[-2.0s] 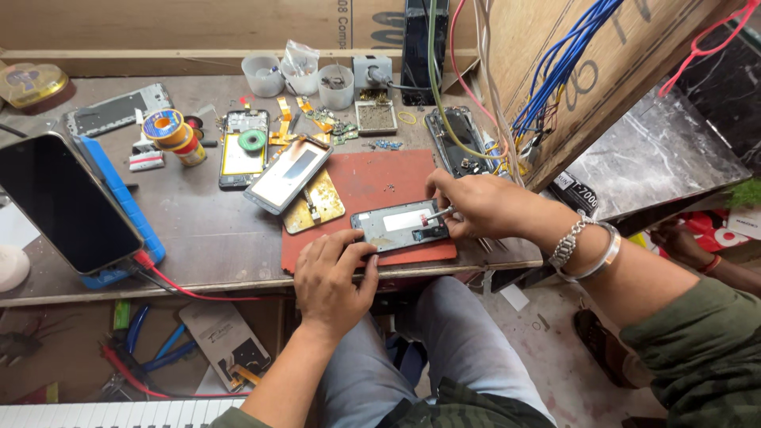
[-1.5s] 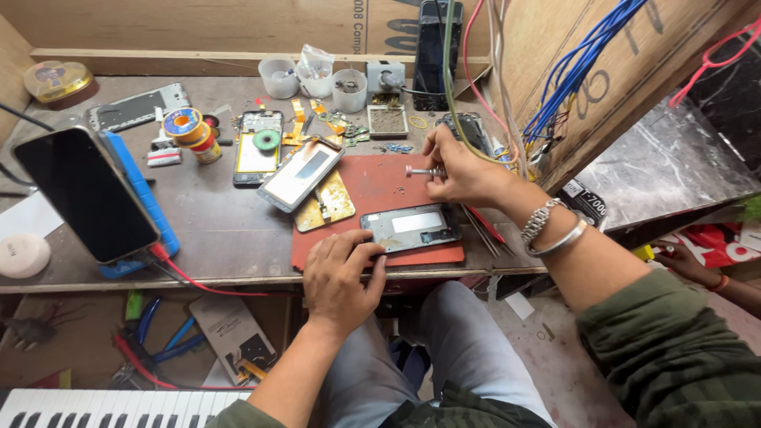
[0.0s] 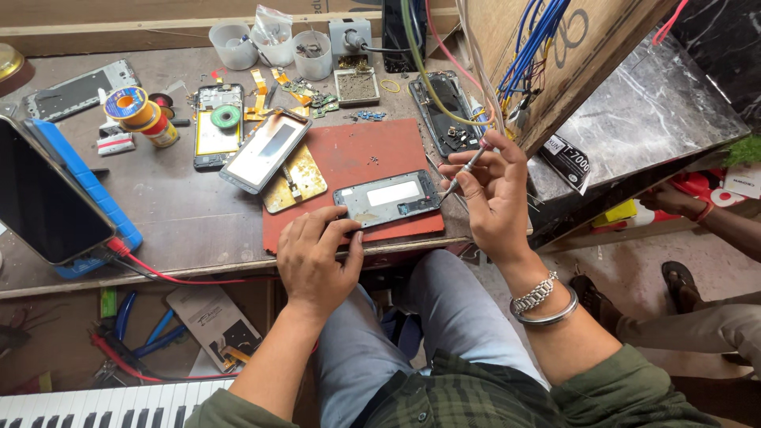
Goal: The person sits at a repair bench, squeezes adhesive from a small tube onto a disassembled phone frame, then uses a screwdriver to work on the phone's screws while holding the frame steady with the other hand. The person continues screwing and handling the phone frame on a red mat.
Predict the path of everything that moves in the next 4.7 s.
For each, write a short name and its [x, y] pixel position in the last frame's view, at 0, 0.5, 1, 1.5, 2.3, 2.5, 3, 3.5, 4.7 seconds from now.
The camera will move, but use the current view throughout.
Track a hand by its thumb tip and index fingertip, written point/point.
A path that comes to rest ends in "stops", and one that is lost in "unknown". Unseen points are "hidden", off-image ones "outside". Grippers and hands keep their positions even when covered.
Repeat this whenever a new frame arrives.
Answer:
small silver precision screwdriver with pink cap: [465, 170] [460, 169] [454, 174] [442, 183] [446, 174] [451, 185] stops
right hand: [463, 175]/[488, 134] [455, 177]/[471, 141] [452, 186]/[462, 150] [447, 189]/[449, 159] [457, 170]/[459, 152] [448, 174]/[456, 160] [462, 172]/[460, 154] [458, 170]/[470, 151] [461, 177]/[466, 157]

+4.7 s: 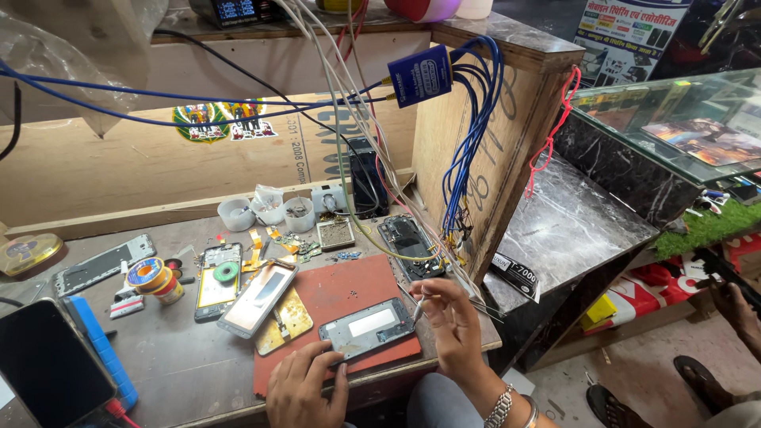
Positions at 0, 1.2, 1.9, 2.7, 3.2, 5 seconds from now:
small silver precision screwdriver with pink cap: [417, 310] [427, 299] [408, 310] [395, 308] [348, 278] [416, 309]
right hand: [426, 307]/[426, 290] [420, 317]/[437, 271] [412, 326]/[392, 299] [401, 319]/[388, 282] [349, 288]/[349, 258] [416, 319]/[424, 284]

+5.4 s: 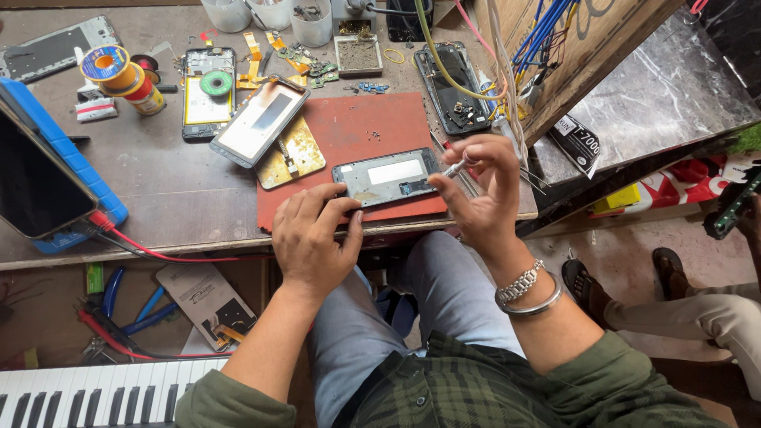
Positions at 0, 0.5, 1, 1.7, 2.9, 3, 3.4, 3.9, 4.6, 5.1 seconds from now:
small silver precision screwdriver with pink cap: [453, 170] [448, 169] [448, 166] [454, 165] [462, 150] [464, 150] [463, 146] [410, 114] [408, 99] [439, 141]
right hand: [435, 178]/[470, 148] [426, 175]/[444, 148] [441, 172]/[449, 136] [453, 156]/[465, 125] [456, 156]/[484, 109] [445, 166]/[486, 108] [449, 164]/[491, 105] [398, 126]/[420, 96] [394, 96]/[399, 97] [422, 156]/[449, 105]

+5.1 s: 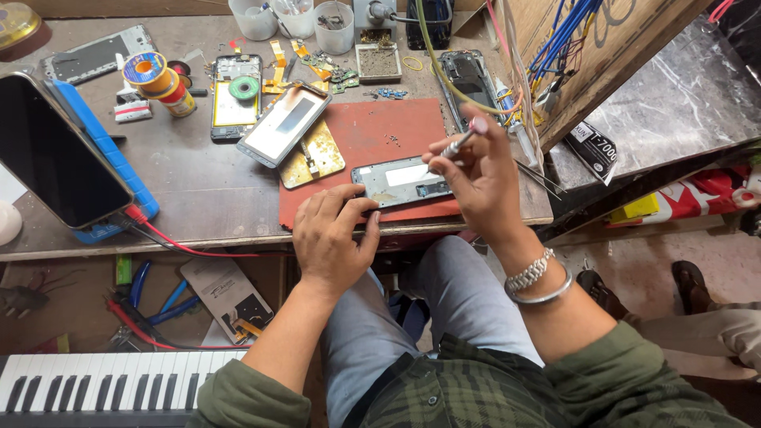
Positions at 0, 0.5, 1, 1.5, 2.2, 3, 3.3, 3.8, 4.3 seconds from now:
small silver precision screwdriver with pink cap: [453, 147] [439, 167] [425, 174] [417, 173] [416, 178] [422, 177] [427, 166] [419, 127] [422, 103]
right hand: [436, 162]/[464, 112] [430, 183]/[458, 132] [419, 189]/[434, 142] [410, 184]/[419, 144] [421, 175]/[415, 149] [424, 171]/[431, 141] [418, 181]/[439, 127] [409, 143]/[417, 101] [401, 104]/[408, 98]

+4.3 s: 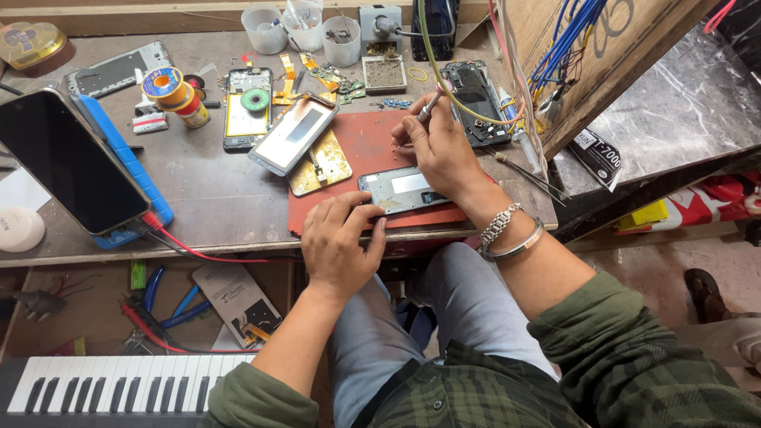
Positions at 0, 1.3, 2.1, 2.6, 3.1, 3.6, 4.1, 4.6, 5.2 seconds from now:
small silver precision screwdriver with pink cap: [424, 114] [424, 159] [422, 175] [419, 171] [425, 173] [427, 162] [428, 156] [412, 129] [427, 119]
right hand: [405, 115]/[411, 109] [414, 177]/[437, 113] [410, 172]/[415, 140] [424, 162]/[423, 133] [429, 161]/[436, 129] [424, 170]/[439, 117] [422, 175]/[442, 113] [406, 141]/[406, 112] [409, 126]/[414, 118]

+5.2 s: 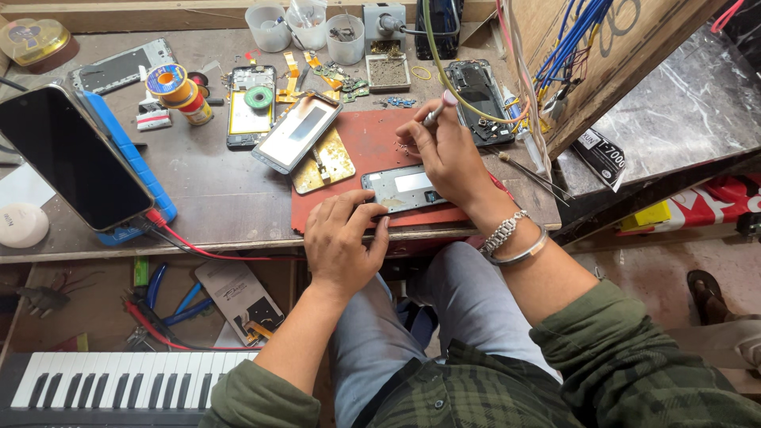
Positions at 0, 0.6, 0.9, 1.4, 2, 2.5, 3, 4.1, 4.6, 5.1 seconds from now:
small silver precision screwdriver with pink cap: [429, 119] [419, 132] [414, 132] [402, 144] [406, 143] [408, 146] [408, 143] [420, 130] [433, 113] [426, 127]
right hand: [412, 126]/[416, 118] [411, 149]/[436, 84] [408, 151]/[423, 91] [397, 146]/[394, 109] [399, 140]/[402, 109] [404, 134]/[406, 106] [413, 134]/[409, 107] [412, 148]/[436, 82] [414, 119]/[417, 110] [408, 136]/[413, 104]

